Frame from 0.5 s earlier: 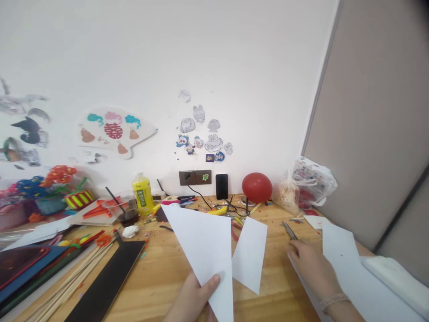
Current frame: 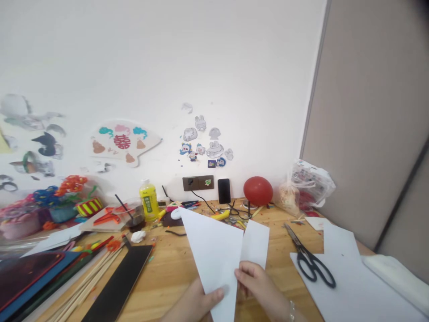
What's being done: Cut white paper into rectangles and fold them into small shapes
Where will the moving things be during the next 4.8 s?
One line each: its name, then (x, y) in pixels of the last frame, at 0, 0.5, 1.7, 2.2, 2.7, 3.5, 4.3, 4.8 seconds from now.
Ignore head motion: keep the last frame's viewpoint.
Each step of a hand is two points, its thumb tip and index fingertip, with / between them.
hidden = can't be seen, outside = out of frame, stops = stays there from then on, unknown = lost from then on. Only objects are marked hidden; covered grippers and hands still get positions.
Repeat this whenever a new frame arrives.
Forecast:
large white paper sheet: (216, 255) (211, 260) (211, 288) (223, 287) (254, 321) (225, 284) (220, 248) (229, 256)
left hand: (225, 286)/(225, 285) (194, 249)/(193, 258) (199, 266)/(200, 260) (200, 279)/(205, 266) (185, 291)/(211, 314) (218, 274)/(218, 279) (209, 220)/(205, 219) (210, 226)/(208, 222)
right hand: (234, 266)/(239, 281) (241, 278)/(251, 296) (234, 297)/(229, 268) (251, 256)/(249, 258) (248, 296)/(245, 302) (231, 272)/(227, 261) (225, 215)/(221, 220) (235, 213)/(231, 227)

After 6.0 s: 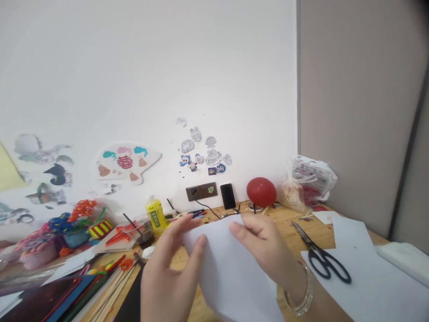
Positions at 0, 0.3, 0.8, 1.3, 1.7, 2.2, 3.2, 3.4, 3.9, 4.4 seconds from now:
large white paper sheet: (231, 273) (229, 301) (228, 310) (206, 274) (196, 259) (189, 247) (189, 246) (190, 246) (188, 242) (189, 242)
left hand: (202, 236)/(194, 219) (205, 254)/(214, 245) (207, 250)/(213, 256) (170, 233)/(174, 236) (142, 228)/(141, 230) (125, 229)/(121, 231) stops
right hand: (230, 224)/(249, 243) (211, 250)/(228, 272) (208, 253)/(233, 272) (216, 251)/(233, 263) (233, 237)/(241, 247) (233, 220)/(238, 224) (236, 213)/(239, 223) (236, 212)/(238, 221) (225, 218)/(226, 216) (231, 215)/(232, 224)

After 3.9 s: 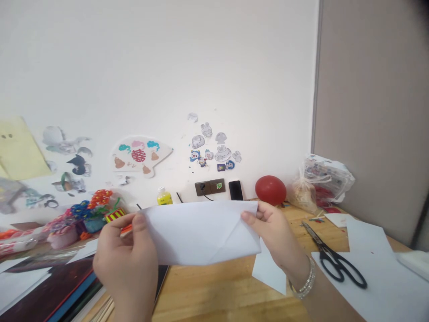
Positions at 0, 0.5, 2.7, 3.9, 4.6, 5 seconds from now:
large white paper sheet: (202, 233) (203, 233) (231, 285) (237, 284) (232, 288) (234, 284)
right hand: (240, 212)/(239, 211) (245, 210)/(245, 219) (244, 271)/(238, 265) outside/(247, 308) outside/(232, 319) (250, 305)/(237, 297)

